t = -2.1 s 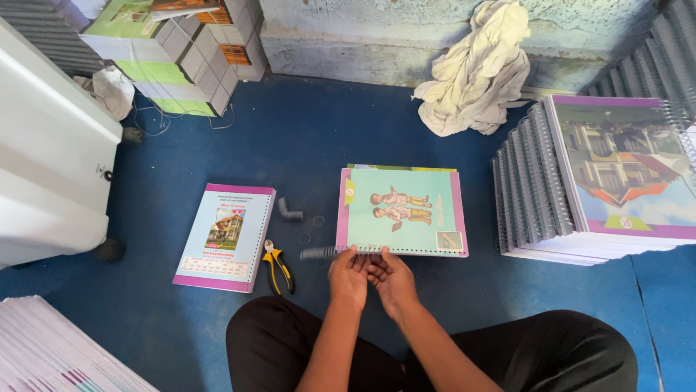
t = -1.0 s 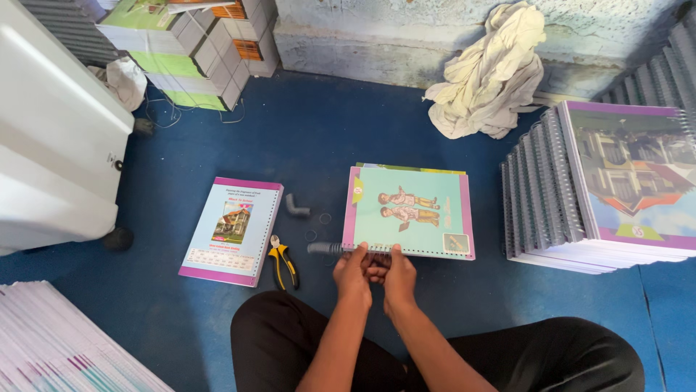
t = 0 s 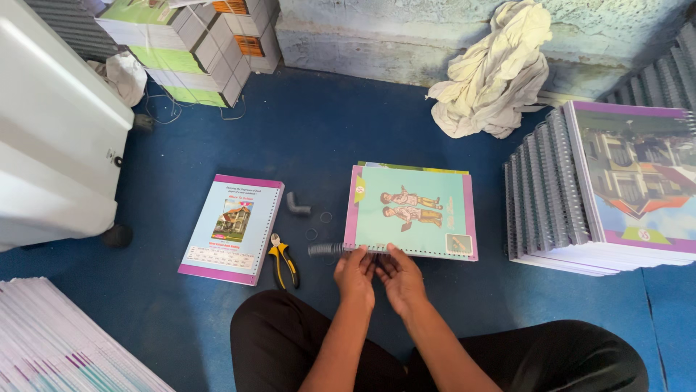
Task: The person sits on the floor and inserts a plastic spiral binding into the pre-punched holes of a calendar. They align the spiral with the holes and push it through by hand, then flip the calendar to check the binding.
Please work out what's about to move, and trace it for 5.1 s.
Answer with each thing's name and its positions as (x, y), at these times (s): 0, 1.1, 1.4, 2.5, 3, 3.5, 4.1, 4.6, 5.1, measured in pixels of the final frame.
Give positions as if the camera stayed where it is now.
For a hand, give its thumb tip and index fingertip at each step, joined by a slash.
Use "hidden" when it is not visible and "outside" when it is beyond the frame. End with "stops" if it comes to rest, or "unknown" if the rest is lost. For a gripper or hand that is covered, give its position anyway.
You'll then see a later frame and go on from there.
left hand: (362, 249)/(358, 246) (360, 234)/(356, 247) (357, 240)/(361, 241) (360, 249)/(359, 242) (364, 249)/(359, 249) (362, 236)/(364, 249) (363, 244)/(362, 247) (354, 240)/(358, 239) (363, 237)/(363, 249)

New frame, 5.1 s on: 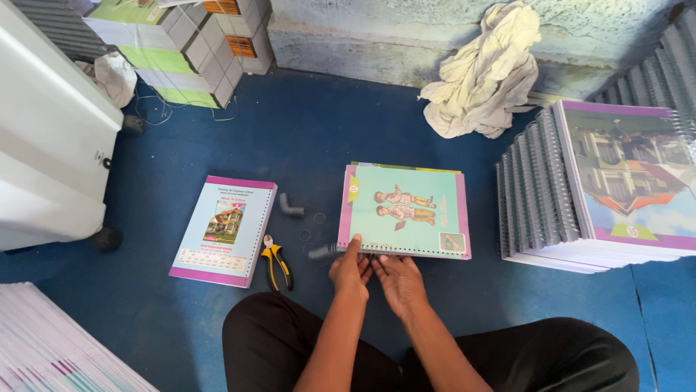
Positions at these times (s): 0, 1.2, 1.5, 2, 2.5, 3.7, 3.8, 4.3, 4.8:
right hand: (386, 255)/(390, 243) (398, 245)/(385, 253) (402, 244)/(388, 252) (396, 250)/(395, 250) (397, 250)/(390, 252) (399, 247)/(388, 251) (400, 246)/(389, 253) (392, 250)/(392, 245) (391, 243)/(390, 254)

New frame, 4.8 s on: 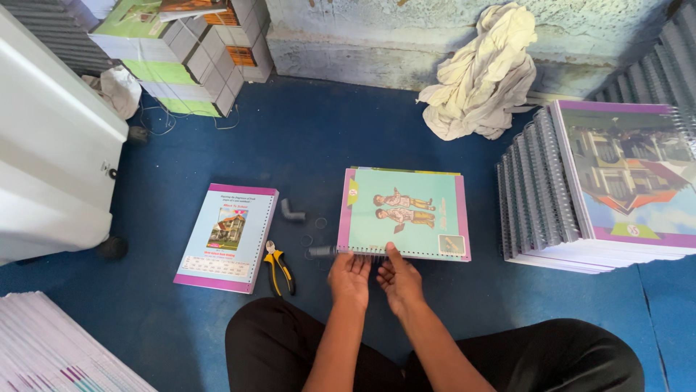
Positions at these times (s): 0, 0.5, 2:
left hand: (348, 251)/(350, 247) (348, 240)/(353, 248) (357, 234)/(358, 246)

